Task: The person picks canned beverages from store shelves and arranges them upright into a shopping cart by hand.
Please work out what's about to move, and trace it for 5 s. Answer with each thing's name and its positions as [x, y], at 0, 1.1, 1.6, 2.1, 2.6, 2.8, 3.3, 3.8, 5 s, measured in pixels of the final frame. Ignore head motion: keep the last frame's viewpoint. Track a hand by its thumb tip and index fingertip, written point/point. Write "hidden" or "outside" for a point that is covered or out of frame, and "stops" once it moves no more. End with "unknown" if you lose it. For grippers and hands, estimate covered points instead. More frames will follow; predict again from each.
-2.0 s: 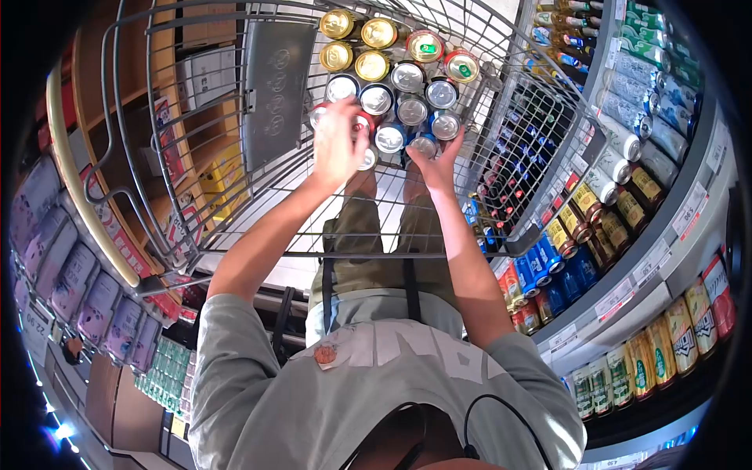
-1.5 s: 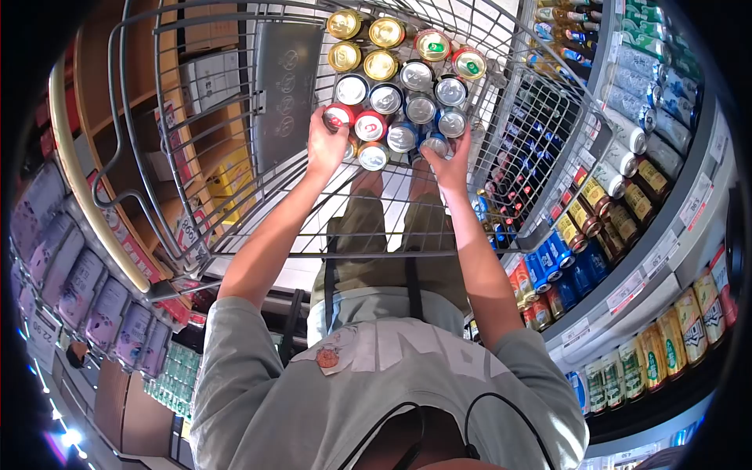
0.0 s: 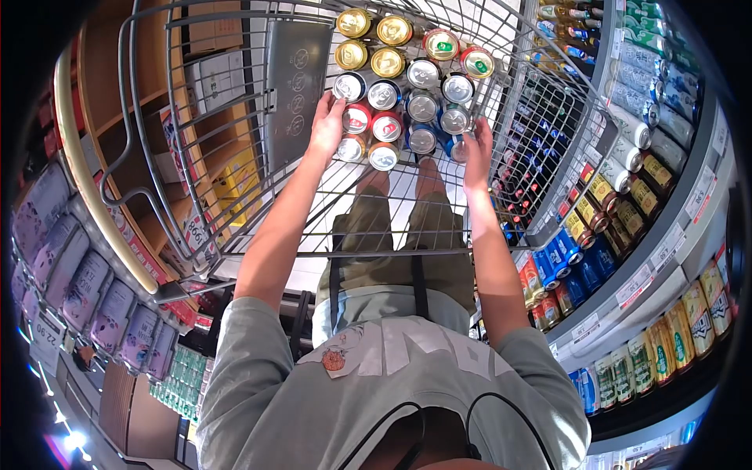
left hand: [342, 97]/[330, 92] [349, 114]/[345, 113] [347, 111]/[343, 113] [348, 110]/[345, 115] [341, 134]/[325, 125] [342, 166]/[335, 144] [398, 279]/[396, 246] [452, 373]/[465, 352] outside
right hand: [466, 135]/[481, 119] [440, 144]/[462, 129] [440, 144]/[462, 130] [441, 146]/[466, 130] [485, 166]/[493, 155] [505, 197]/[490, 196] [461, 308]/[452, 305] [475, 388]/[469, 385] outside

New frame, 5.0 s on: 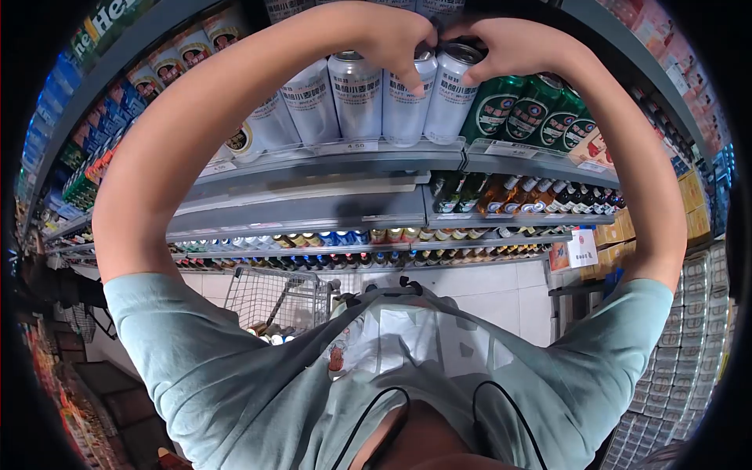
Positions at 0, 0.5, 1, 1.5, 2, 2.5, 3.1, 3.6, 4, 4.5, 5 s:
tall white beer can: [407, 103] [407, 101] [408, 100] [417, 82] [435, 114] [413, 264] [285, 365] [293, 371] [295, 362] [308, 355] [303, 360]
tall white beer can: [450, 94] [452, 97] [456, 99] [470, 93] [503, 126] [480, 276] [343, 383] [272, 365] [281, 353] [299, 345] [300, 348]
left hand: [416, 93]/[424, 54] [407, 101]/[416, 63] [408, 98]/[424, 57] [422, 85]/[415, 51] [453, 128]/[431, 75] [427, 290]/[391, 239] [287, 382]/[266, 362] [297, 381]/[279, 371] [296, 369]/[288, 361] [309, 359]/[304, 353] [304, 364]/[298, 357]
right hand: [470, 81]/[447, 42] [463, 97]/[453, 73] [469, 94]/[448, 62] [489, 93]/[463, 51] [529, 122]/[495, 65] [505, 250]/[463, 236] [368, 360]/[331, 372] [289, 354]/[265, 348] [292, 350]/[278, 343] [309, 348]/[296, 342] [308, 351]/[296, 342]

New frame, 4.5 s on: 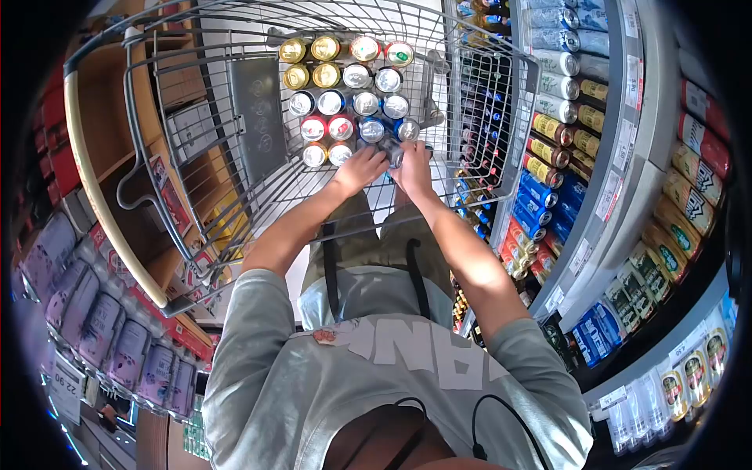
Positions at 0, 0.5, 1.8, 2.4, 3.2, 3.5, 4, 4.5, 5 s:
left hand: [375, 172]/[383, 162] [370, 173]/[381, 163] [307, 138]/[286, 135] [315, 152]/[296, 132] [315, 157]/[294, 134] [313, 155]/[291, 136] [312, 155]/[289, 138] [310, 154]/[288, 138] [283, 176]/[266, 151]
right hand: [394, 170]/[401, 145] [388, 167]/[400, 145] [383, 155]/[406, 134] [388, 155]/[405, 132] [409, 138]/[425, 120] [415, 80]/[427, 72] [394, 59]/[404, 51] [405, 72]/[418, 62] [448, 150]/[458, 143]

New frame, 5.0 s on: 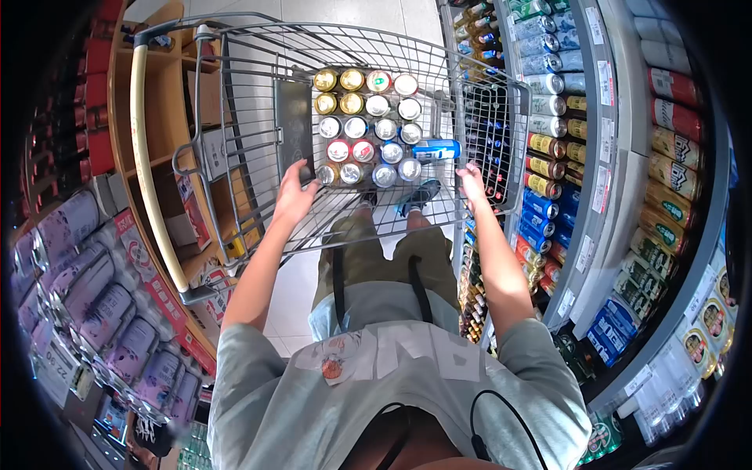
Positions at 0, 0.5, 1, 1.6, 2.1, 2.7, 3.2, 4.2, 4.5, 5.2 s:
blue beer can: [436, 150] [434, 146] [430, 147] [430, 139] [432, 145] [427, 159] [418, 157] [413, 155] [411, 155] [401, 153]
left hand: [315, 181]/[301, 160] [382, 195]/[392, 177] [401, 198]/[418, 176] [385, 203]/[405, 181] [386, 201]/[406, 181] [408, 190]/[420, 183] [343, 166]/[339, 149] [340, 174]/[322, 157] [343, 163]/[320, 148] [345, 178]/[319, 167]
right hand: [457, 169]/[465, 164] [448, 141]/[458, 134] [449, 133]/[450, 142] [442, 129]/[450, 137] [432, 135]/[436, 138] [424, 174]/[433, 149] [397, 170]/[429, 149] [404, 177]/[422, 151] [406, 177]/[424, 149] [402, 177]/[417, 151]

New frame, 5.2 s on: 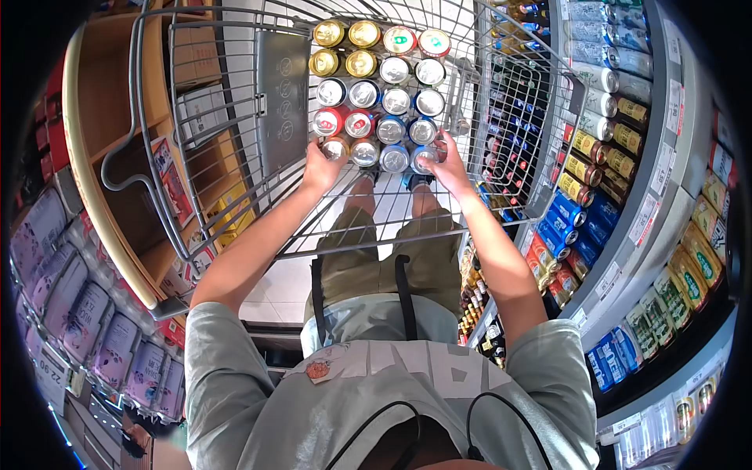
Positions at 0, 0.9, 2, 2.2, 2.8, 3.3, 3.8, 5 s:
red can with green pull tab: [434, 43] [434, 43] [434, 43] [434, 43] [434, 43] [431, 39] [433, 15] [433, 15]
left hand: [346, 156]/[315, 139] [345, 167]/[332, 127] [394, 160]/[411, 130] [381, 140]/[397, 108] [358, 103]/[359, 66] [338, 110]/[331, 71] [236, 142]/[201, 105] [189, 113]/[199, 114]
right hand: [418, 159]/[438, 128] [417, 151]/[437, 129] [434, 134]/[443, 126] [434, 117]/[448, 101] [434, 86]/[442, 77] [446, 47]/[453, 41] [490, 147]/[476, 156] [568, 263]/[575, 248]

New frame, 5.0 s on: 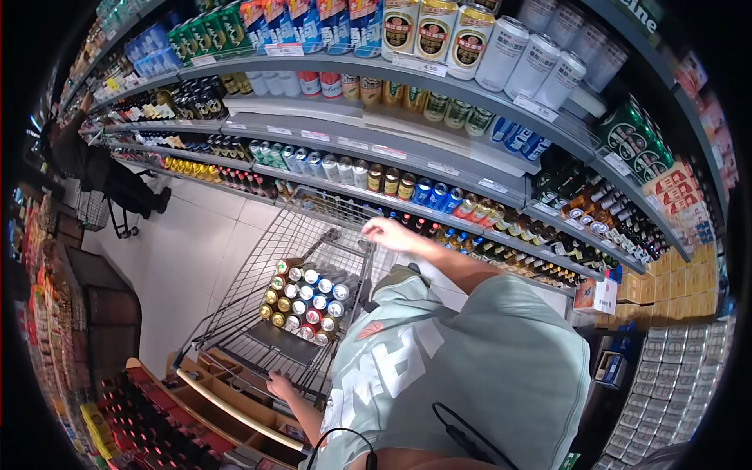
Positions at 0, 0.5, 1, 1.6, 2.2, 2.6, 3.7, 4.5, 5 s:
tall white beer can: [559, 82] [556, 83] [551, 83] [554, 81] [550, 57] [376, 176] [303, 247] stops
right hand: [368, 237]/[363, 233] [545, 46]/[546, 29] [536, 61]/[538, 32] [539, 63]/[547, 37] [556, 64]/[553, 26] [359, 216]/[321, 166] [294, 252]/[276, 247] [298, 249]/[275, 252] [291, 253]/[276, 246]

